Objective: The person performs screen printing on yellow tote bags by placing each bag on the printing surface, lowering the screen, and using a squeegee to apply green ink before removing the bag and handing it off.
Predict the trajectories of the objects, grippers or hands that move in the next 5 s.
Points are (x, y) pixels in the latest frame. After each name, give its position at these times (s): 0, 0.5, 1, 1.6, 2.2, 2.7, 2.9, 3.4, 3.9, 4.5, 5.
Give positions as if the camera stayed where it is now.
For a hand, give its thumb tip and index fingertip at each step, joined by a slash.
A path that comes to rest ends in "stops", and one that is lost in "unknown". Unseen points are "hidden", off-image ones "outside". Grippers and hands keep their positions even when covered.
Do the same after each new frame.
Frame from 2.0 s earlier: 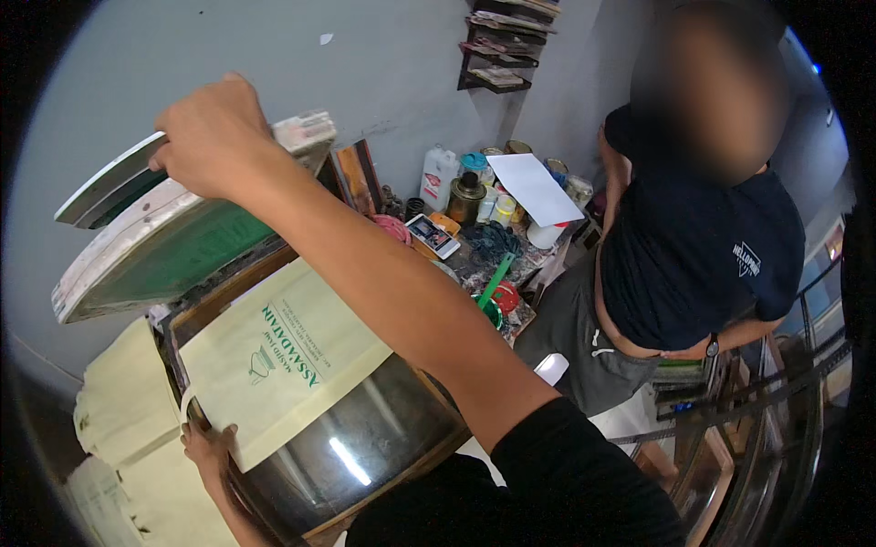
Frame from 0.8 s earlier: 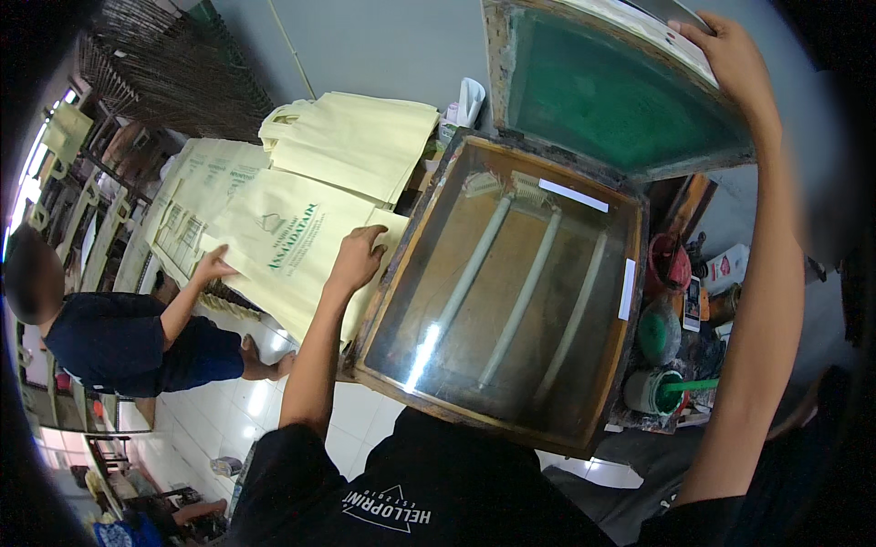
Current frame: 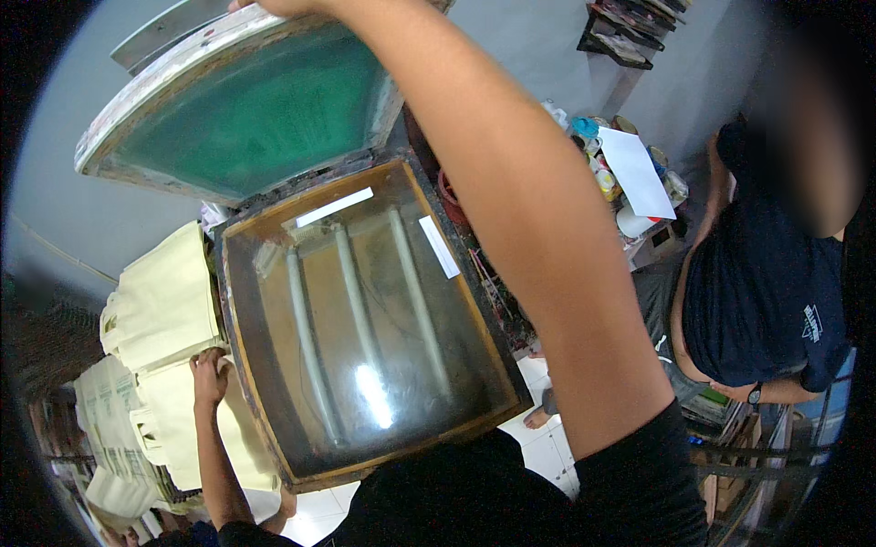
green screen printing frame: (253, 109) (270, 125) (265, 125) (264, 124) (261, 118) (258, 121) (256, 120) (260, 121) (266, 136) (335, 291) (337, 287)
metal squeegee: (178, 27) hidden hidden hidden hidden hidden hidden hidden (146, 90) (350, 352) (358, 374)
yellow tote bag: (203, 424) (204, 421) (223, 434) (278, 380) (329, 322) (341, 308) (344, 304) (345, 301) (346, 295) (246, 344) (246, 344)
yellow tote bag: hidden hidden hidden hidden (342, 321) (352, 304) (356, 300) (354, 295) (354, 293) hidden hidden
left hand: (225, 367)/(223, 353) (229, 368)/(222, 352) (189, 408)/(180, 394) (255, 311)/(252, 307) (378, 228)/(363, 207) (424, 248)/(391, 211) (430, 243)/(392, 204) (434, 240)/(391, 203) (426, 220)/(378, 180) (366, 403)/(379, 409) (370, 405)/(382, 414)
right hand: outside outside outside outside outside outside outside outside (244, 29)/(277, 15) (383, 338)/(393, 328) (390, 365)/(407, 352)

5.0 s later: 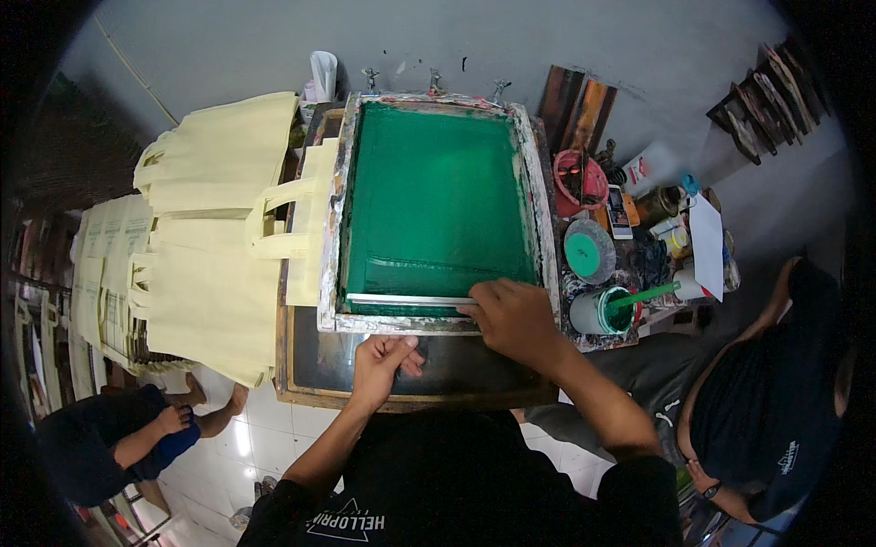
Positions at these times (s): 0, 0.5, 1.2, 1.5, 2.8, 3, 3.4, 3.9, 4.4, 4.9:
green screen printing frame: (438, 208) (440, 213) (442, 214) (442, 214) (442, 214) (442, 180) (454, 65) (452, 31) (442, 29) (432, 28)
metal squeegee: (424, 301) (429, 127) (421, 114) (425, 130) (429, 304) (433, 250) outside hidden hidden hidden
yellow tote bag: (308, 223) (308, 223) (308, 223) (308, 223) (308, 223) (308, 223) (428, 218) (281, 236) (205, 277) (205, 277)
yellow tote bag: hidden hidden hidden hidden hidden hidden (477, 220) (477, 220) (448, 217) (455, 215)
left hand: (411, 338)/(416, 352) (394, 346)/(411, 348) (396, 113)/(394, 100) (404, 131)/(394, 121) (376, 336)/(328, 276) (358, 309)/(245, 247) (322, 239)/(301, 205) (194, 242)/(173, 229) (518, 201)/(489, 157) (490, 170)/(494, 143)
right hand: (462, 304)/(483, 298) (454, 129)/(457, 118) (433, 128)/(460, 118) (437, 143)/(468, 131) (474, 315)/(482, 302) (510, 267)/(521, 252) outside outside stops

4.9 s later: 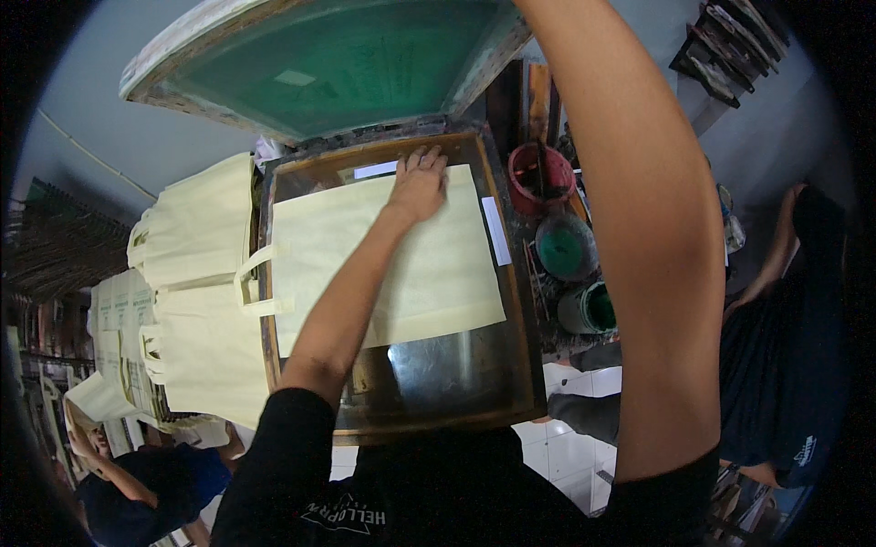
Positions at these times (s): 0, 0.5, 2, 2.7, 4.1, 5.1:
green screen printing frame: (335, 68) (340, 65) (340, 59) (345, 61) (348, 123) (386, 244)
metal squeegee: hidden hidden outside hidden (310, 44) (389, 345)
yellow tote bag: (383, 260) (385, 261) (387, 258) (385, 261) (273, 282) (273, 282)
left hand: (443, 188)/(442, 159) (424, 176)/(437, 164) (510, 269)/(481, 189) (504, 239)/(468, 176) (409, 200)/(399, 166) (389, 378)/(396, 387)
right hand: outside outside outside outside (366, 29)/(405, 27) (426, 337)/(442, 334)

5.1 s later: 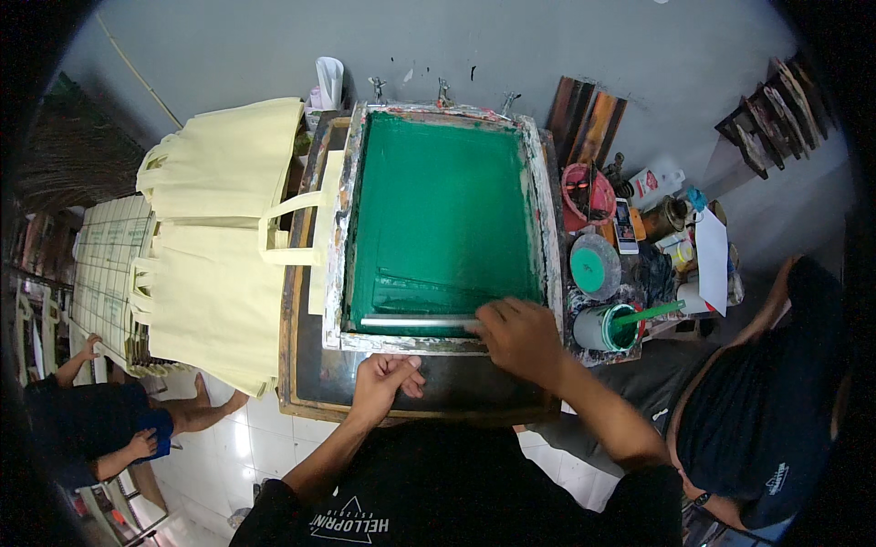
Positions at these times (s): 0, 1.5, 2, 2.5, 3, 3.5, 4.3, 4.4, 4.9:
green screen printing frame: (443, 223) (442, 233) (442, 233) (429, 157) (458, 54) (487, 43) (486, 44) (486, 46) (469, 45)
metal squeegee: (433, 324) (431, 218) (431, 334) (464, 100) hidden hidden hidden hidden hidden
yellow tote bag: (323, 232) (323, 232) (323, 232) (323, 232) (425, 234) (190, 292) (60, 341) stops
yellow tote bag: hidden hidden hidden hidden hidden hidden (214, 307) (214, 306) (219, 278)
left hand: (416, 359)/(419, 370) (404, 220)/(395, 208) (394, 359)/(376, 309) (320, 243)/(251, 184) (315, 248)/(301, 243) (165, 256)/(144, 243) (267, 260)/(255, 233) (261, 270)/(252, 242) (184, 206)/(186, 200)
right hand: (472, 322)/(489, 322) (447, 232)/(481, 219) (463, 343)/(481, 333) (561, 147)/(581, 137) outside outside outside outside outside

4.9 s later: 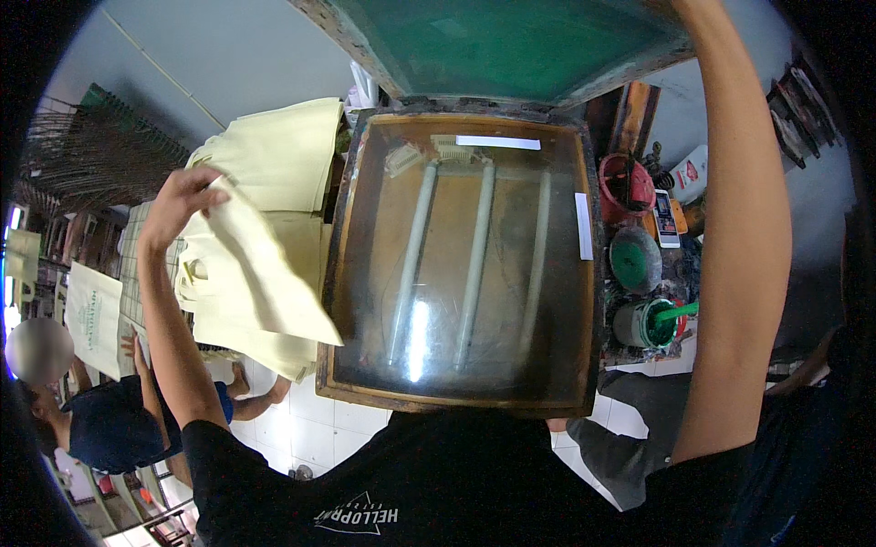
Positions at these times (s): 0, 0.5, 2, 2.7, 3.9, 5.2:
green screen printing frame: (493, 38) (481, 31) (482, 36) (502, 68) (480, 219) (477, 219)
metal squeegee: hidden hidden hidden outside (462, 186) (464, 220)
yellow tote bag: (263, 267) (437, 244) (468, 231) (357, 212) stops
yellow tote bag: hidden (443, 245) (478, 231) (482, 222) stops
left hand: (228, 199)/(230, 193) (525, 179)/(510, 168) (573, 207)/(546, 163) (548, 175)/(533, 149) (457, 351)/(461, 361) (429, 220)/(425, 208)
right hand: outside outside outside outside/(581, 19) (492, 197)/(511, 191) (479, 236)/(519, 222)

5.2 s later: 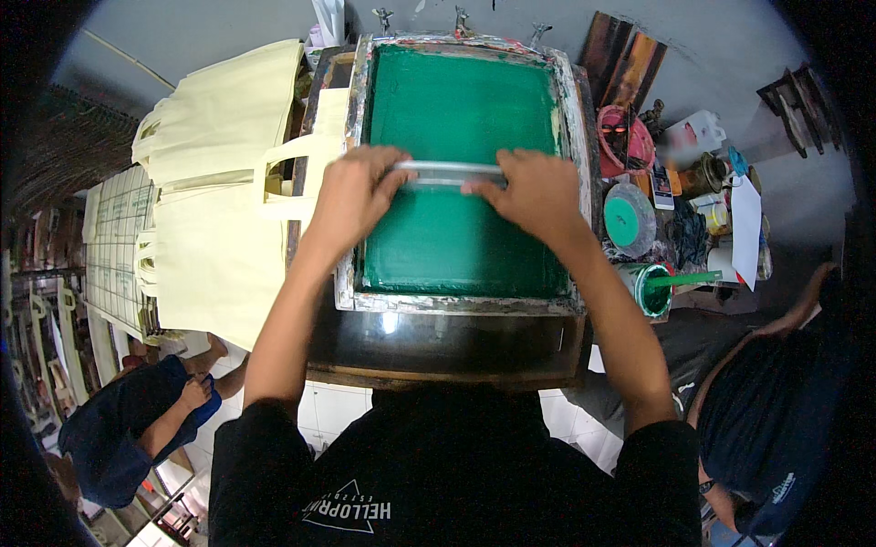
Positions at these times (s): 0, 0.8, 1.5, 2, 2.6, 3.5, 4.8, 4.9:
green screen printing frame: (463, 171) (468, 146) outside outside outside outside (463, 165) (462, 166)
metal squeegee: (448, 172) (452, 239) outside hidden hidden hidden (444, 272) (444, 284)
yellow tote bag: (323, 164) (323, 164) (449, 179) (223, 268) (223, 268) (223, 268) hidden hidden
yellow tote bag: (474, 180) (474, 180) (474, 180) (474, 180) (449, 185) (447, 186) (311, 190) (311, 190)
left hand: (406, 174)/(401, 160) (365, 294)/(233, 235) (297, 205)/(283, 199) (469, 146)/(469, 116) (533, 126)/(517, 108) (567, 167)/(548, 116) (444, 310)/(448, 329) (445, 312)/(447, 331)
right hand: (466, 192)/(510, 175) (542, 263)/(556, 240) unknown

